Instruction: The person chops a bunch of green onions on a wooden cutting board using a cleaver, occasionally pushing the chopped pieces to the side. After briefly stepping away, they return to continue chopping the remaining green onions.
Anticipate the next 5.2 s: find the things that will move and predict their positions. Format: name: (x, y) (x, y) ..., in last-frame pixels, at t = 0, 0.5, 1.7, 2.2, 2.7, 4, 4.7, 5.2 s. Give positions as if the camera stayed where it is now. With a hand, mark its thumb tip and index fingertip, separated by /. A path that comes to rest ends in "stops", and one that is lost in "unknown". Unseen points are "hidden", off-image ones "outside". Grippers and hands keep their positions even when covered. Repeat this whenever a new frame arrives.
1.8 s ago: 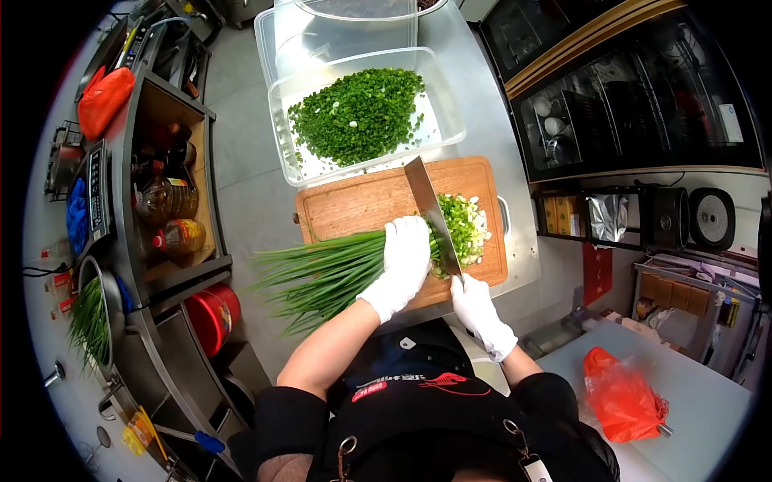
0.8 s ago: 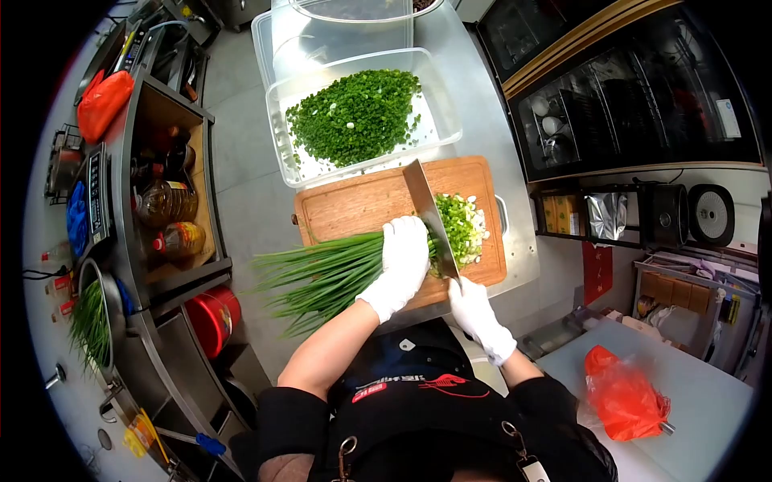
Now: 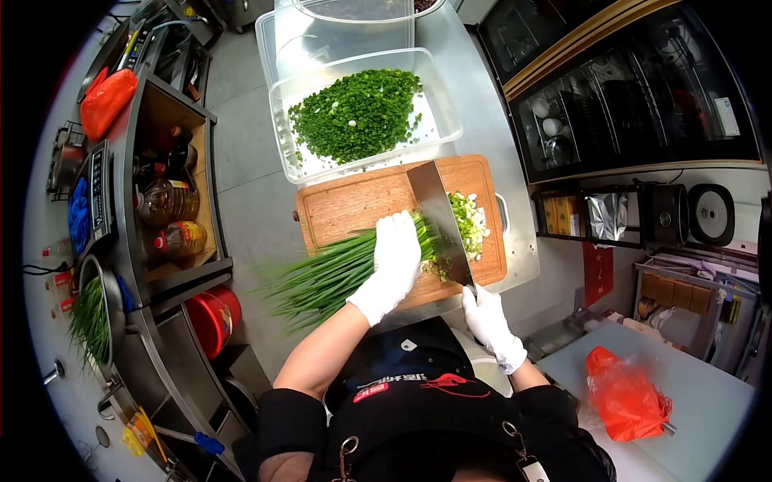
steel cleaver: (443, 229) (437, 225) (429, 215) (443, 215) (439, 229) (442, 218) (435, 228) (436, 215)
left hand: (417, 254)/(405, 212) (417, 259)/(403, 219) (414, 256)/(402, 220) (417, 266)/(411, 229) (415, 263)/(411, 227) (414, 265)/(408, 222) stops
right hand: (463, 291)/(463, 294) (454, 284)/(455, 292) (441, 274)/(440, 283) (456, 269)/(451, 286) (461, 289)/(462, 295) (464, 282)/(463, 288) (465, 290)/(467, 295) (456, 273)/(455, 285)

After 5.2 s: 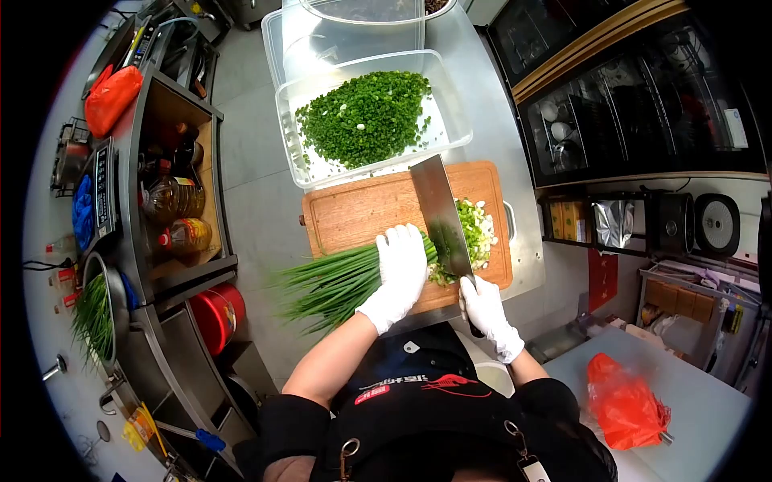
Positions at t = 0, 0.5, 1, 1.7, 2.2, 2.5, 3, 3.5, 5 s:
left hand: (424, 266)/(410, 227) (423, 259)/(404, 222) (424, 260)/(405, 224) (410, 256)/(404, 220) (411, 250)/(403, 226) (411, 250)/(404, 225) (410, 250)/(403, 224) (412, 258)/(414, 231) (411, 259)/(412, 228)
right hand: (463, 281)/(461, 293) (470, 300)/(471, 306) (461, 286)/(460, 292) (463, 301)/(464, 306) (450, 284)/(450, 294) (463, 301)/(462, 309) (445, 283)/(443, 293) (463, 293)/(462, 303) (451, 277)/(451, 285)

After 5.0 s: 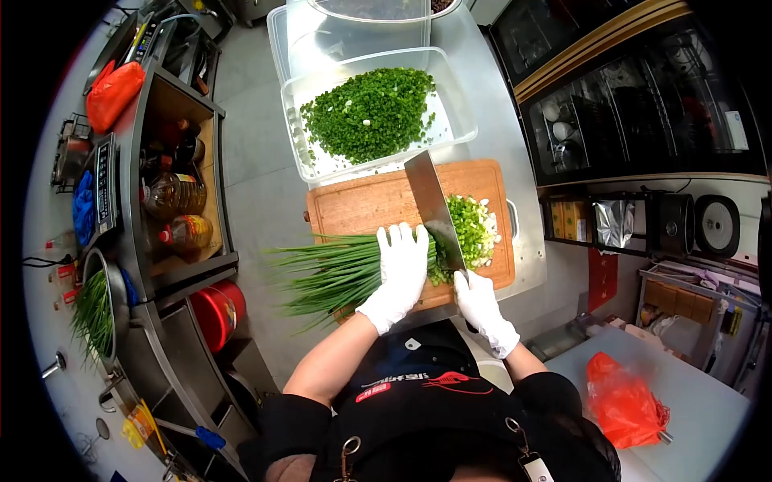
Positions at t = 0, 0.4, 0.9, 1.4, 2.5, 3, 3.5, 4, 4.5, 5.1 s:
steel cleaver: (437, 217) (443, 226) (434, 216) (439, 231) (445, 227) (445, 230) (440, 219) (442, 239) (444, 224) (428, 218)
left hand: (415, 255)/(416, 224) (415, 248)/(410, 226) (413, 251)/(412, 228) (414, 248)/(409, 225) (416, 249)/(403, 218) stops
right hand: (456, 274)/(456, 281) (470, 292)/(471, 296) (453, 273)/(453, 280) (466, 295)/(466, 300) (470, 295)/(470, 300) (464, 297)/(463, 306) (456, 277)/(456, 292) (459, 301)/(457, 305) (461, 291)/(458, 306) (441, 279)/(440, 288)

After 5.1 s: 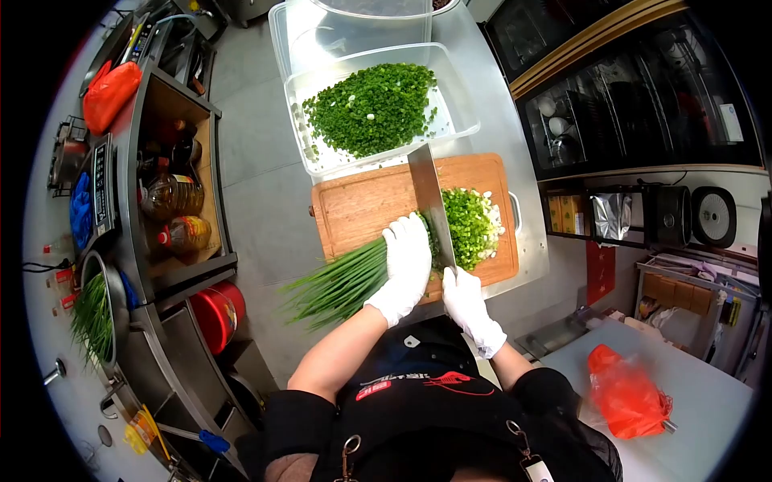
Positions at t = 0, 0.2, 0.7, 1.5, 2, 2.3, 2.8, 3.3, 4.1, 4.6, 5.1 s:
steel cleaver: (433, 211) (444, 215) (445, 221) (445, 223) (440, 210) (445, 214) (438, 228) (444, 215) (438, 232) (442, 216) (436, 230)
right hand: (448, 271)/(447, 280) (458, 274)/(454, 286) (468, 284)/(468, 293) (471, 286)/(470, 293) (458, 267)/(457, 276) (471, 280)/(470, 287) (467, 287)/(470, 293) (468, 276)/(468, 287) (470, 288)/(472, 296) (468, 278)/(469, 287) (468, 289)/(469, 296)

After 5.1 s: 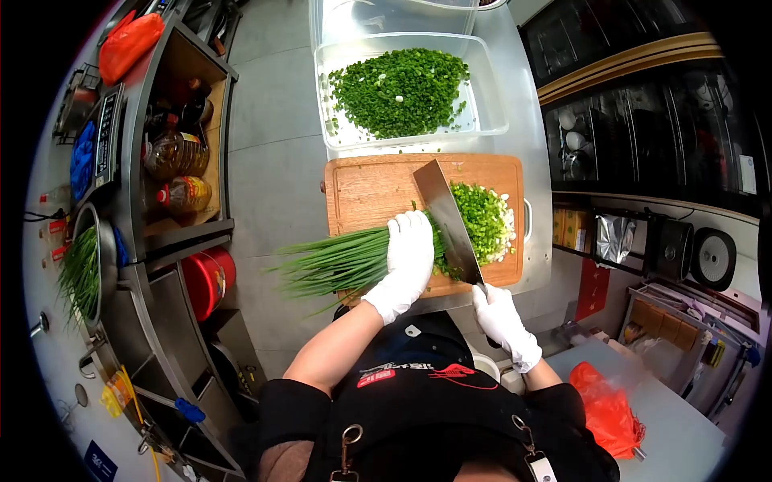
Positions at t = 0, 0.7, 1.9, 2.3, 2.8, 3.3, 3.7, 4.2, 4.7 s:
steel cleaver: (450, 225) (449, 225) (452, 215) (446, 217) (442, 207) (445, 228) (439, 208) (449, 217) (443, 208)
right hand: (474, 290)/(473, 296) (471, 293)/(471, 296) (476, 288)/(478, 292) (468, 283)/(471, 288) (457, 269)/(457, 275) (461, 294)/(462, 298) (448, 270)/(448, 275) (467, 284)/(465, 289) (454, 267)/(452, 272)

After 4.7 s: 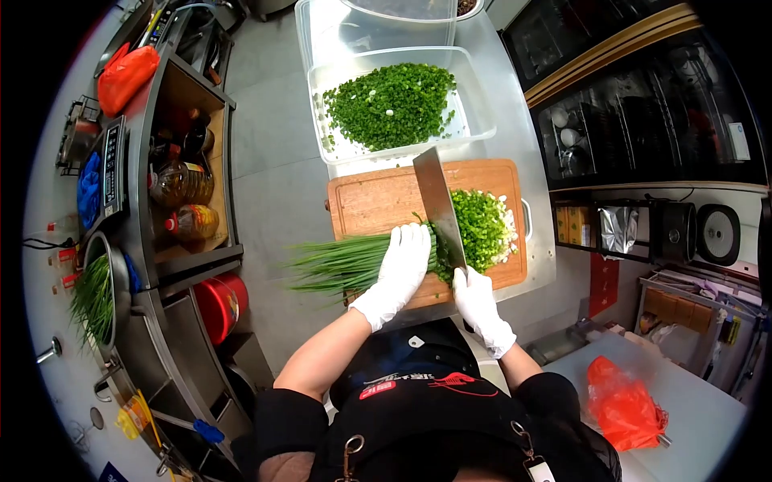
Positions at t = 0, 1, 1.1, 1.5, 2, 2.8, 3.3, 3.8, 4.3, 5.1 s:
steel cleaver: (442, 213) (447, 223) (441, 228) (434, 225) (446, 224) (447, 216) (442, 230) (448, 224) (441, 230) (452, 221)
left hand: (419, 251)/(421, 226) (419, 251)/(419, 225) (418, 251)/(417, 225) (416, 250)/(412, 224) (417, 250)/(412, 224) (416, 247)/(410, 223) (417, 243)/(408, 220) (415, 243)/(406, 221) stops
right hand: (457, 269)/(457, 275) (469, 290)/(470, 296) (467, 290)/(468, 296) (457, 281)/(463, 288) (472, 289)/(473, 295) (466, 278)/(465, 292) (462, 291)/(463, 296) (468, 290)/(466, 300) (460, 292)/(459, 296) (467, 280)/(466, 297)

